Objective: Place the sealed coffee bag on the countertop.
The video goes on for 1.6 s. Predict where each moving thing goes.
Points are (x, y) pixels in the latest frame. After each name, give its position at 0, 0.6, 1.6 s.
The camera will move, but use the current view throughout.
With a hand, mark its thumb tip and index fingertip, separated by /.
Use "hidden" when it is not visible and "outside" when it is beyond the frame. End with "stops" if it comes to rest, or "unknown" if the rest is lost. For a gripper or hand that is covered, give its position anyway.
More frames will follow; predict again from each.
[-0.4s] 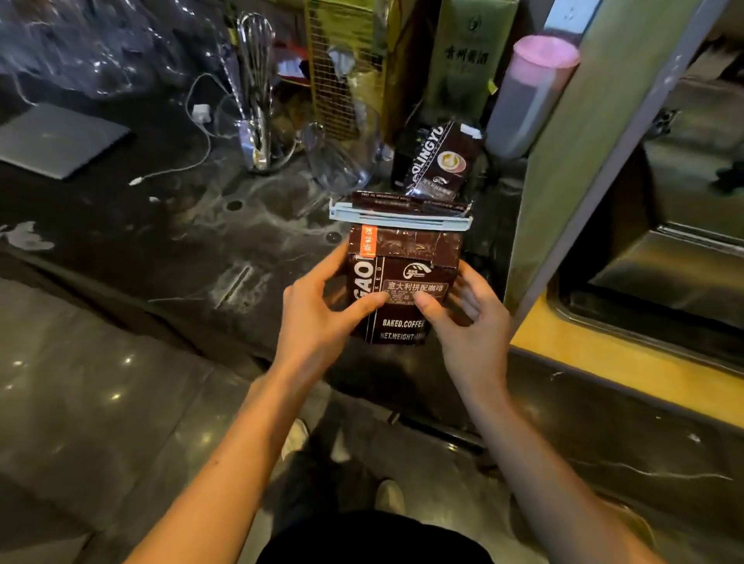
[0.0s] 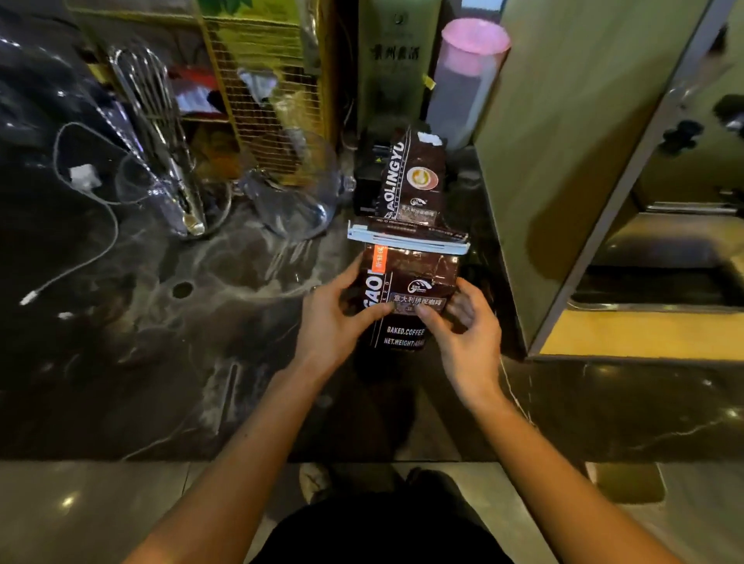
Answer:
brown coffee bag with light blue sealing clip: (406, 286) (420, 257) (412, 240)
left hand: (392, 305)/(368, 254) (409, 269)/(394, 229) (403, 249)/(381, 213)
right hand: (420, 310)/(446, 276) (432, 274)/(456, 251) (424, 249)/(448, 229)

